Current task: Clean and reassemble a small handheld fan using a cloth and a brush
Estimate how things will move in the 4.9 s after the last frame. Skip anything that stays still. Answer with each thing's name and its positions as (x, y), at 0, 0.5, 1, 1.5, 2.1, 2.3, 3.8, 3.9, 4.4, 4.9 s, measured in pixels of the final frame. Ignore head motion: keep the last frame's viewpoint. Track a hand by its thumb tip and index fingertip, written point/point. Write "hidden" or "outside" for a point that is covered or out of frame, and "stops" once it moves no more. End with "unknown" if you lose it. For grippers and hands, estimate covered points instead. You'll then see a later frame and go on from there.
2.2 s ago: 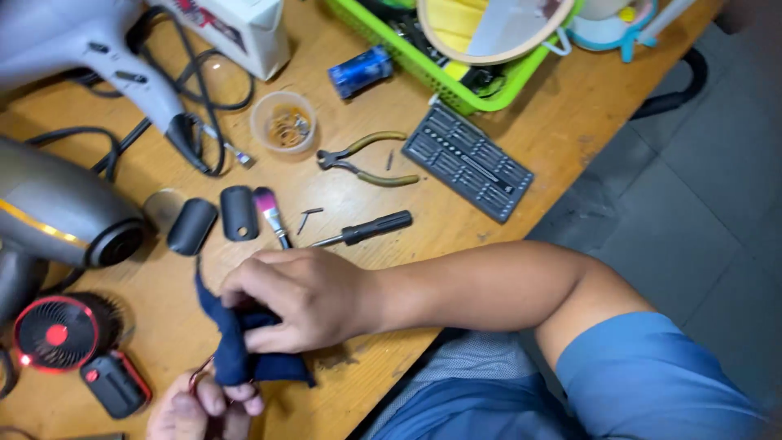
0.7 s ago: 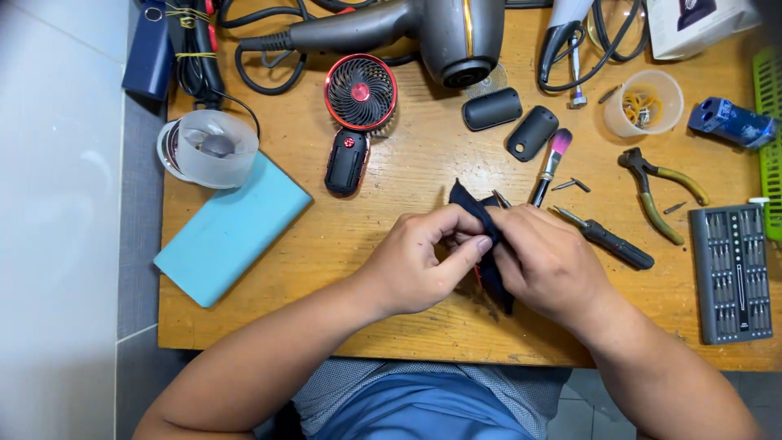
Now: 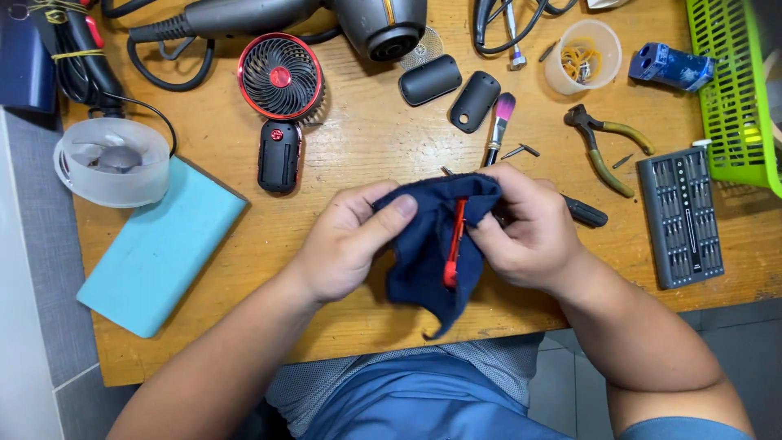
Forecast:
dark blue cloth: (430, 244) (448, 246) (450, 197) (452, 201) (434, 222) (433, 234) (440, 236) (443, 253) (465, 247) (454, 230)
red plastic trim frame: (455, 242) (452, 234) (448, 194) (445, 198) (429, 213) (420, 219) (423, 211) (429, 224) (460, 230) (458, 224)
left hand: (414, 211)/(428, 225) (410, 246)/(459, 218) (404, 204)/(421, 193) (425, 219)/(423, 203) (414, 206)/(417, 198) (407, 200)/(415, 188) (420, 234)/(428, 173) (434, 248)/(440, 190) (436, 250)/(467, 240) (458, 283)/(464, 234)
right hand: (467, 197)/(461, 194) (469, 188)/(458, 177) (498, 175)/(485, 150) (496, 174)/(469, 150) (465, 186)/(439, 172) (456, 201)/(448, 196) (447, 233)/(432, 200) (445, 221)/(435, 202) (458, 192)/(447, 191) (454, 216)/(432, 202)

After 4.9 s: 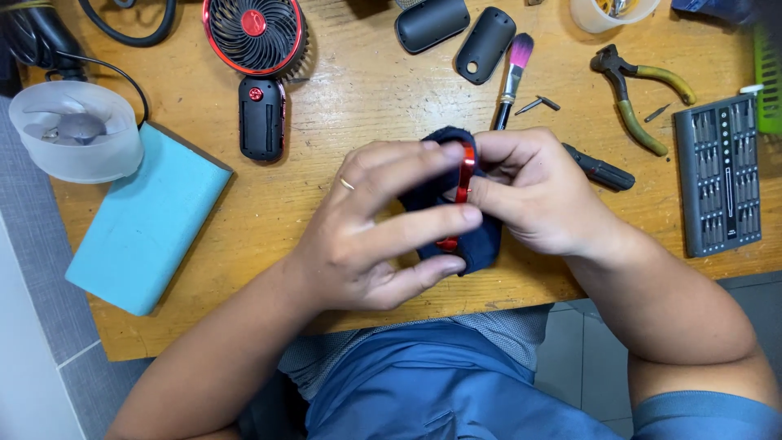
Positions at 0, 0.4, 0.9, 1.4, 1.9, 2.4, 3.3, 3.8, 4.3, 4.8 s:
dark blue cloth: (458, 202) (434, 223) (426, 206) (431, 194) (462, 188) (482, 218) (468, 159) (469, 145) (457, 154) (467, 178)
red plastic trim frame: (462, 196) (466, 211) (447, 190) (446, 187) (437, 198) (478, 148) (487, 169) (497, 170) (478, 183) (481, 154)
left hand: (462, 261)/(468, 208) (464, 255)/(460, 163) (440, 203)/(457, 173) (451, 227)/(430, 166) (443, 213)/(447, 188) (440, 214)/(483, 205) (442, 200)/(440, 172) (395, 152)/(415, 160) (375, 185)/(371, 211) (445, 222)/(458, 213)
right hand: (458, 186)/(434, 169) (449, 179)/(451, 200) (442, 194)/(429, 199) (461, 179)/(445, 177) (452, 155)/(443, 165) (466, 171)/(451, 145) (457, 161)/(456, 154) (505, 137)/(486, 116) (482, 148)/(477, 161) (481, 148)/(470, 157)

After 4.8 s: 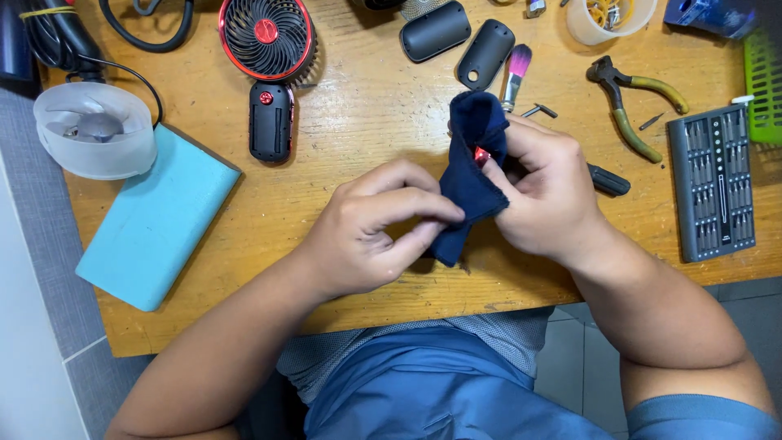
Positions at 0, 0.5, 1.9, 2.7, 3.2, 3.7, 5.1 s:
dark blue cloth: (467, 181) (460, 199) (434, 233) (452, 244) (429, 229) (429, 214) (416, 251)
red plastic trim frame: (480, 159) (461, 163) (424, 146) (439, 159) (445, 160) (447, 168) hidden
left hand: (445, 222)/(458, 214) (440, 212)/(422, 217) (426, 183)/(427, 203) (427, 195)/(417, 215) (426, 212)/(406, 208) (415, 172)/(430, 155) (408, 179)/(440, 167)
right hand: (480, 154)/(470, 162) (471, 165)/(460, 163) (432, 214)/(445, 204) (454, 190)/(462, 208) (470, 149)/(470, 189) (463, 180)/(464, 201) (456, 155)/(452, 188)

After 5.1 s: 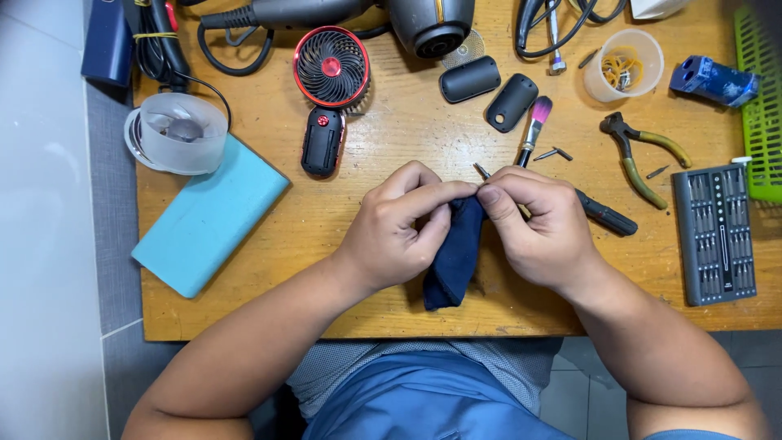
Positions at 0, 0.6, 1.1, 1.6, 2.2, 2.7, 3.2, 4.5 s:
dark blue cloth: (455, 251) (450, 248) (451, 257) (472, 248) stops
red plastic trim frame: hidden (473, 226) (519, 153) (507, 154) (499, 177) (485, 183) (469, 198) (458, 188)
black and red handheld fan: (330, 94) (330, 94) (330, 94) (333, 95) (404, 119) (423, 133) (446, 140) (409, 143)
left hand: (441, 200)/(470, 190) (442, 192)/(443, 183) (419, 219)/(457, 195) (351, 143)/(313, 137) (430, 174)/(421, 156) (451, 198)/(464, 154) (463, 214)/(465, 175) (423, 184)/(453, 140)
right hand: (484, 183)/(477, 212) (498, 206)/(488, 181) (513, 171)/(525, 154) (495, 183)/(534, 111) (474, 220)/(522, 145) (468, 229)/(517, 146) (463, 237)/(488, 165) (481, 206)/(477, 165)

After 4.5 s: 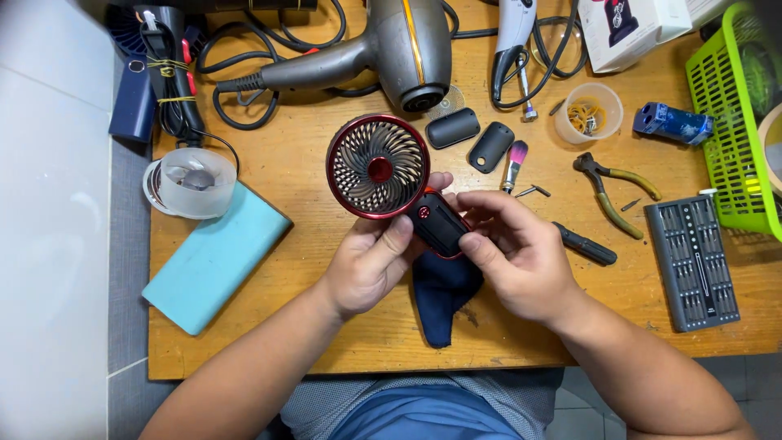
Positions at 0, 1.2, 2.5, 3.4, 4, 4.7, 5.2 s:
red plastic trim frame: (442, 225) (449, 218) (438, 245) (478, 224) (481, 206) (473, 207) (500, 187)
black and red handheld fan: (397, 186) (393, 193) (422, 185) (504, 179) (517, 169) (511, 163) (545, 135)
left hand: (410, 222)/(436, 182) (415, 221)/(427, 186) (407, 224)/(431, 205) (468, 266)/(458, 219) (443, 244)/(439, 208) (455, 252)/(437, 213) unknown
right hand: (464, 240)/(459, 203) (456, 248)/(471, 208) (432, 287)/(454, 214) (469, 239)/(450, 194) (487, 218)/(463, 173) (477, 218)/(457, 203) (514, 187)/(498, 193)

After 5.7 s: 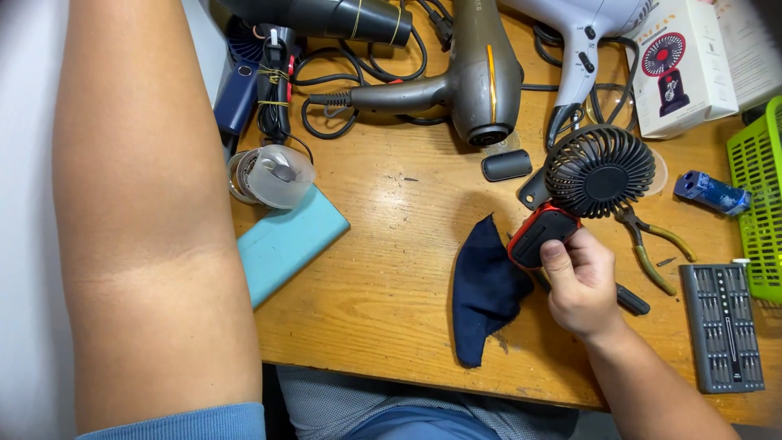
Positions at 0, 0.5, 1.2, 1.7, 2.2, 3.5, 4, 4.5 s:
red plastic trim frame: (541, 236) (536, 241) (538, 228) (493, 254) (491, 259) (477, 279) (471, 277) (477, 281)
black and red handheld fan: (582, 193) (575, 200) (564, 184) (497, 210) (500, 213) (524, 258) (522, 260) (528, 262)
left hand: (322, 50)/(314, 28) (342, 51)/outside (494, 246)/(487, 195) (480, 236)/(490, 251) (475, 243)/(494, 231) (499, 289)/(505, 285) (496, 289)/(502, 283) (498, 297)/(504, 289)
right hand: (556, 238)/(539, 247) (544, 242)/(535, 247) (522, 256)/(521, 229) (501, 272)/(497, 273) (493, 264)/(512, 245) (536, 258)/(543, 212) (536, 261)/(547, 205) (538, 264)/(550, 215)

